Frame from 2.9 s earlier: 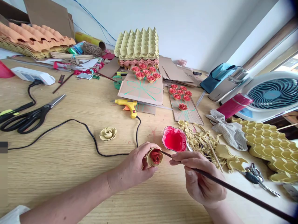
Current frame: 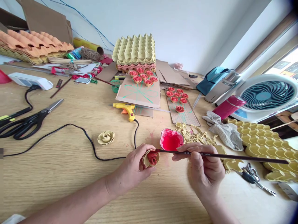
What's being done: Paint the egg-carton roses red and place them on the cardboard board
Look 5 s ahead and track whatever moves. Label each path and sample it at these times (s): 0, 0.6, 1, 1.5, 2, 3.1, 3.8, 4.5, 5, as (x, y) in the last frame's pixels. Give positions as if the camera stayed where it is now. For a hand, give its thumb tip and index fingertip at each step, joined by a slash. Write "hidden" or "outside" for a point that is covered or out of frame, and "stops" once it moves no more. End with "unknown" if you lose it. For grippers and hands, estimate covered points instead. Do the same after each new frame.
partly red-painted egg-carton rose: (151, 159) (148, 154) (149, 153) (149, 154) (150, 156) (150, 156) (149, 156) (147, 153) (148, 153)
long dark paintbrush: (221, 156) (229, 162) (213, 150) (222, 156) (224, 177) (212, 188) (213, 189) (203, 151) (230, 164)
left hand: (151, 166)/(156, 153) (155, 166)/(152, 149) (156, 163)/(152, 148) (155, 163)/(153, 150) (150, 164)/(155, 150) (152, 166)/(155, 151) (153, 164)/(155, 151) (149, 161)/(149, 146) (151, 161)/(151, 147)
right hand: (192, 152)/(189, 155) (199, 156)/(195, 155) (186, 150)/(179, 148) (188, 153)/(181, 152) (187, 168)/(183, 166) (183, 176)/(176, 171) (179, 175)/(171, 172) (183, 151)/(176, 153) (196, 158)/(189, 157)

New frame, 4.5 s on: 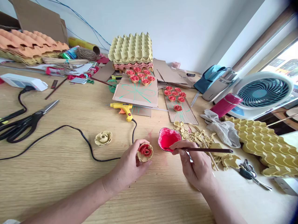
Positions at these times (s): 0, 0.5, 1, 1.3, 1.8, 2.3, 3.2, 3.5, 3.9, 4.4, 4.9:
partly red-painted egg-carton rose: (145, 152) (146, 152) (147, 155) (147, 155) (147, 155) (148, 156) (148, 155) (149, 156) (151, 159) stops
long dark paintbrush: (200, 149) (227, 162) (214, 179) (221, 182) (219, 180) (220, 174) (207, 148) (228, 156) (221, 157) (220, 156) (225, 162)
left hand: (147, 161)/(148, 146) (150, 160)/(150, 146) (151, 163)/(153, 149) (151, 163)/(153, 150) (151, 164)/(153, 151) (152, 164)/(154, 152) (150, 164)/(152, 150) (149, 164)/(153, 152) (151, 172)/(158, 156) stops
right hand: (181, 150)/(173, 152) (193, 156)/(187, 156) (177, 168)/(169, 165) (185, 170)/(176, 168) (179, 170)/(171, 167) (182, 166)/(175, 164) (184, 150)/(175, 151) (199, 153)/(191, 153) (194, 158)/(186, 158) (193, 156)/(187, 156) (189, 160)/(182, 160)

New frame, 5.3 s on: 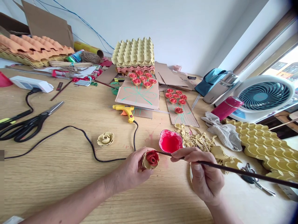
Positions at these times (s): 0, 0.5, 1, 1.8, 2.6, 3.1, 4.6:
long dark paintbrush: (226, 169) (227, 173) (225, 166) (223, 155) (222, 165) (223, 155) (219, 156)
left hand: (152, 173)/(158, 158) (152, 174)/(158, 160) (152, 173)/(158, 159) (154, 171)/(156, 154) (155, 174)/(158, 160) (153, 171)/(155, 155) (152, 167)/(154, 153)
right hand: (192, 164)/(185, 164) (186, 165)/(179, 163) (189, 163)/(182, 161) (194, 155)/(188, 156) (186, 162)/(179, 162) (190, 152)/(184, 151) (192, 156)/(184, 156)

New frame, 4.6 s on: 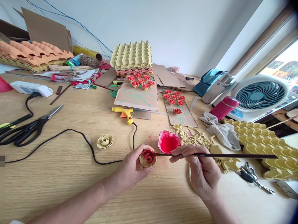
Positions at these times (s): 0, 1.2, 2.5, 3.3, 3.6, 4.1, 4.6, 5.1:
long dark paintbrush: (215, 156) (217, 161) (198, 145) (221, 173) (225, 185) (222, 182) (219, 185) (214, 184)
right hand: (190, 156)/(182, 157) (192, 160)/(182, 161) (182, 149)/(175, 152) (181, 165)/(176, 164) (180, 170)/(173, 167) (180, 170)/(172, 169) (185, 172)/(175, 171) (180, 171)/(171, 169)

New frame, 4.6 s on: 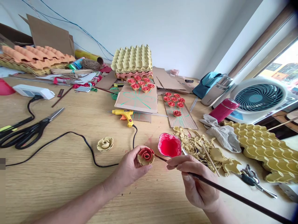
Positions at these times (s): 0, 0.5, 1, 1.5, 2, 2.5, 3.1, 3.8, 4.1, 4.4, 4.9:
long dark paintbrush: (219, 188) (214, 188) (217, 187) (227, 150) (203, 149) (215, 153) (224, 177) (215, 192) (210, 194) (200, 192) (208, 194)
left hand: (152, 166)/(150, 154) (152, 167)/(152, 159) (153, 168)/(152, 159) (154, 166)/(150, 151) (151, 165)/(150, 152) (148, 164)/(148, 150) (149, 165)/(149, 150) stops
right hand: (185, 175)/(176, 175) (180, 174)/(171, 172) (181, 172)/(171, 171) (189, 152)/(189, 148) (184, 150)/(178, 153) (188, 154)/(181, 151) (196, 166)/(190, 164) (176, 173)/(167, 171) (175, 175)/(166, 174) (179, 178)/(170, 177) (179, 177)/(170, 178)

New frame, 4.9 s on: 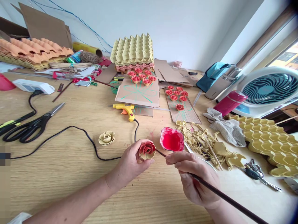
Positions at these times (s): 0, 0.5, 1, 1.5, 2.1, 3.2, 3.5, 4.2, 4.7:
long dark paintbrush: (212, 188) (209, 191) (216, 189) (229, 178) (235, 163) (231, 177) (230, 180) (231, 167) (220, 145)
left hand: (151, 159)/(152, 145) (151, 159)/(152, 146) (151, 160)/(152, 147) (151, 160)/(152, 146) (151, 159)/(152, 147) (153, 160)/(151, 145) (154, 159)/(150, 145) (156, 160)/(149, 142) (158, 159)/(151, 142)
right hand: (181, 171)/(172, 171) (176, 170)/(168, 171) (179, 169)/(171, 169) (182, 165)/(177, 164) (191, 154)/(186, 153) (193, 165)/(181, 162) (189, 167)/(177, 166) (194, 157)/(186, 157) (188, 147)/(179, 143)

